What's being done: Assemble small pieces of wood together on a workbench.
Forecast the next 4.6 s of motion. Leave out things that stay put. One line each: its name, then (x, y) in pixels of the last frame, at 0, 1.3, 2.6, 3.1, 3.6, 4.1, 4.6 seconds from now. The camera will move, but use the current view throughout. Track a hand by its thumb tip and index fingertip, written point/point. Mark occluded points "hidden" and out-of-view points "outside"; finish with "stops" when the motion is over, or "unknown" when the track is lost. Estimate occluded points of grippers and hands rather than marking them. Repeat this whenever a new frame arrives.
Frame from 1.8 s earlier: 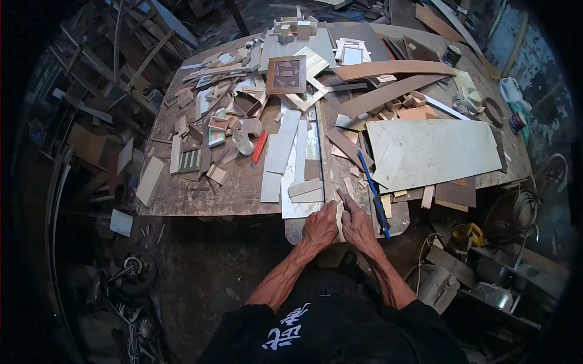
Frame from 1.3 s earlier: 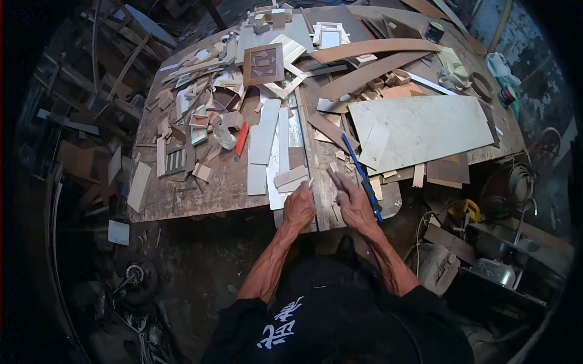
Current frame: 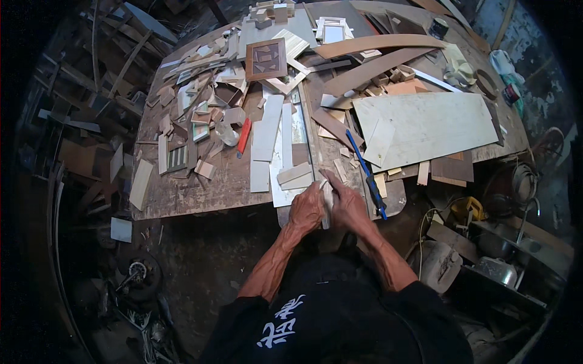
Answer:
small pale wood strip: (326, 196) (320, 192) (307, 182) (305, 184) (308, 181) (320, 183) (317, 186)
reddish-brown sandpaper block: (330, 179) (337, 163) (318, 190) (314, 189) (319, 183) (345, 172) (343, 165)
left hand: (320, 194)/(319, 189) (314, 176)/(321, 177) (294, 171)/(295, 173) (291, 172)/(293, 174) (296, 169)/(296, 170) (299, 171)/(298, 170) (321, 192)/(322, 192)
right hand: (337, 193)/(329, 175) (343, 185)/(333, 161) (328, 210)/(318, 181) (326, 212)/(315, 182) (327, 204)/(320, 173) (343, 184)/(348, 159) (346, 183)/(342, 154)

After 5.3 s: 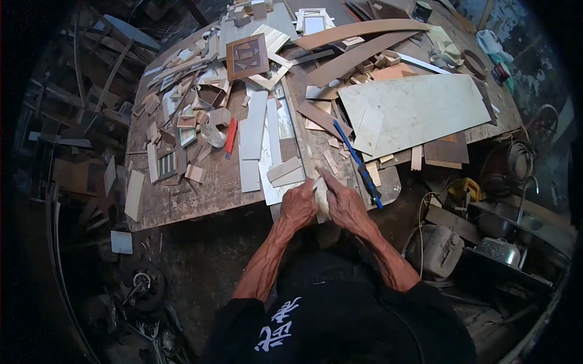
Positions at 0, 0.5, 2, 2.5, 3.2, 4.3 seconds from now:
small pale wood strip: (321, 196) (323, 198) (312, 182) (312, 183) (308, 189) (307, 185)
reddish-brown sandpaper block: (325, 177) (325, 175) (334, 175) (333, 175) (338, 164) (329, 168)
left hand: (312, 191)/(310, 187) (313, 193)/(311, 188) (304, 190)/(308, 181) (316, 186)/(309, 175) (302, 175)/(316, 181) (304, 177)/(312, 184)
right hand: (331, 193)/(323, 171) (333, 194)/(325, 169) (339, 196)/(334, 167) (339, 194)/(334, 164) (342, 180)/(337, 154) (335, 184)/(324, 159)

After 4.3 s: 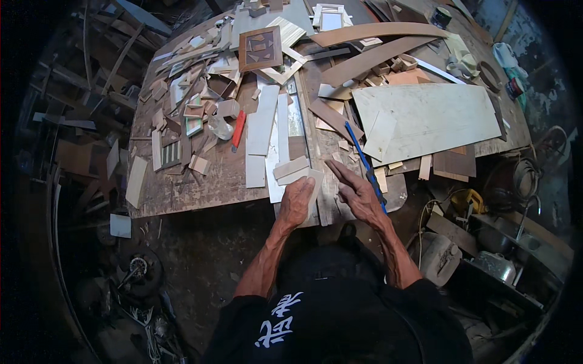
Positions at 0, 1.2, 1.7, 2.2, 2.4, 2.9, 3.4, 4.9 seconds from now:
small pale wood strip: (313, 187) (312, 191) (295, 174) (307, 187) (323, 189) (323, 190) (326, 188) (352, 189)
flat pale rectangular wood panel: (291, 177) (291, 177) (291, 177) (291, 177) (291, 177) (291, 177) (291, 177) (304, 172)
reddish-brown sandpaper block: (338, 173) (318, 183) (347, 177) (341, 165) (349, 163) stops
left hand: (310, 179)/(318, 186) (306, 171)/(314, 171) (289, 165)/(296, 162) (298, 166)/(306, 170) (308, 165)/(316, 171) (280, 157)/(292, 166) (327, 181)/(326, 180) (296, 171)/(294, 164)
right hand: (342, 189)/(333, 162) (331, 200)/(317, 176) (354, 190)/(349, 173) (339, 171)/(341, 176) (323, 197)/(324, 210) (335, 199)/(329, 198) (333, 204)/(332, 185) (353, 200)/(351, 202)

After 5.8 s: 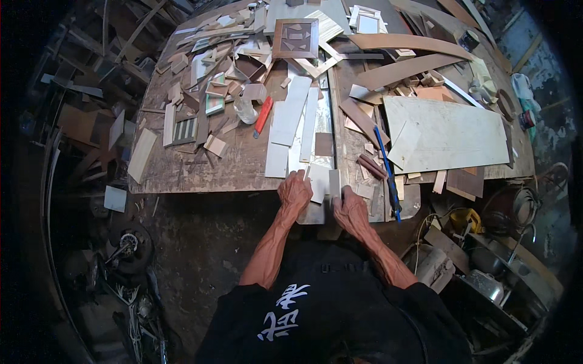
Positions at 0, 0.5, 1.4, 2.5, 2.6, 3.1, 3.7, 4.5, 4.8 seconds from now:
small pale wood strip: (334, 186) (322, 171) (322, 171) (324, 170) (323, 171) (324, 170) (326, 170) (327, 168) (318, 171)
flat pale rectangular wood panel: (317, 183) (311, 172) stops
left hand: (308, 181)/(302, 177) (300, 176)/(296, 172) (305, 174)/(299, 166) (305, 171)/(300, 166) (306, 171)/(300, 166) (307, 173)/(298, 165) (309, 166)/(298, 171) (302, 169)/(296, 169) (305, 168)/(309, 169)
right hand: (338, 195)/(344, 197) (327, 179)/(334, 179) (320, 182)/(328, 183) (319, 182)/(325, 184) (320, 182)/(327, 184) (317, 182)/(328, 185) (321, 185)/(331, 186) (323, 183)/(331, 186) (323, 180)/(323, 186)

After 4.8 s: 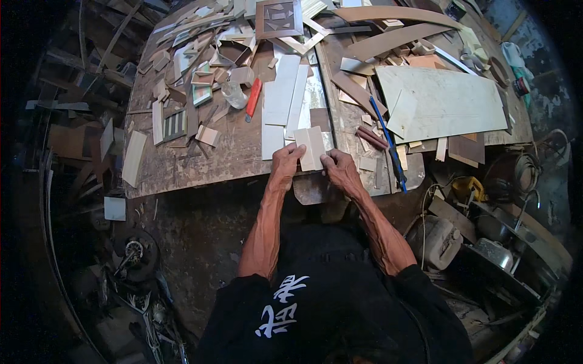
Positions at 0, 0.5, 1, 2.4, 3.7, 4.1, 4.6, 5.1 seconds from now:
small pale wood strip: (317, 147) (321, 151) (332, 146) (319, 145) (307, 143) (307, 140) (325, 137) (339, 137)
small pale wood strip: (304, 149) (307, 152) (296, 148) (294, 146) (290, 147) (292, 149) (300, 144) (310, 145)
left hand: (303, 146)/(306, 147) (306, 150)/(309, 149) (298, 148)/(296, 147) (297, 150)/(291, 149) (298, 153)/(293, 152) (296, 154)/(293, 152) (300, 151)/(298, 148) (312, 151)/(314, 146)
right hand: (323, 156)/(323, 163) (324, 158)/(324, 168) (334, 156)/(341, 160) (326, 158)/(330, 159) (314, 157)/(322, 141) (312, 153)/(319, 139) (326, 151)/(333, 140) (332, 145)/(339, 141)

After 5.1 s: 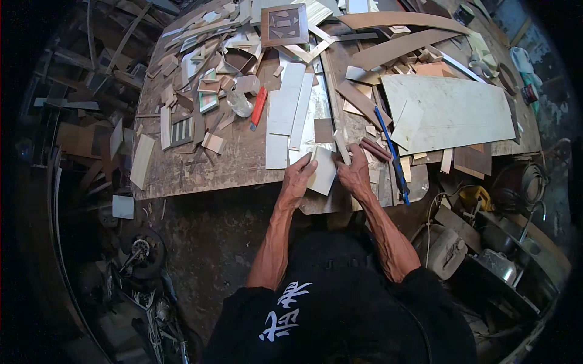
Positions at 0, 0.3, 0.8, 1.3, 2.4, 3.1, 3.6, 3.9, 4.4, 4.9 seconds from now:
small pale wood strip: (343, 148) (362, 151) (348, 156) (348, 156) (347, 160) (318, 148) stops
small pale wood strip: (313, 156) (317, 163) (327, 171) (327, 172) (324, 167) (305, 160) (339, 185) (340, 192) (339, 186) (354, 185)
flat pale rectangular wood panel: (322, 171) (328, 162) (332, 169) (334, 167) (331, 165) stops
reddish-brown sandpaper block: (375, 149) (375, 149) (375, 149) (375, 149) (375, 149) (375, 149) (374, 148) (351, 183) (352, 183) (377, 167)
left hand: (315, 162)/(317, 156) (326, 169)/(316, 152) (336, 180)/(325, 158) (333, 181)/(325, 158) (326, 177)/(322, 155) (307, 166)/(307, 157) (336, 191)/(333, 187) (333, 199)/(330, 195) (330, 189)/(329, 186) (341, 190)/(342, 183)
right hand: (335, 156)/(342, 152) (350, 157)/(350, 152) (336, 162)/(338, 166) (334, 166)/(337, 170) (331, 163)/(333, 155) (336, 157)/(340, 138) (382, 161)/(383, 149) (359, 197)/(352, 176) (367, 204)/(352, 179) (374, 181)/(371, 156)

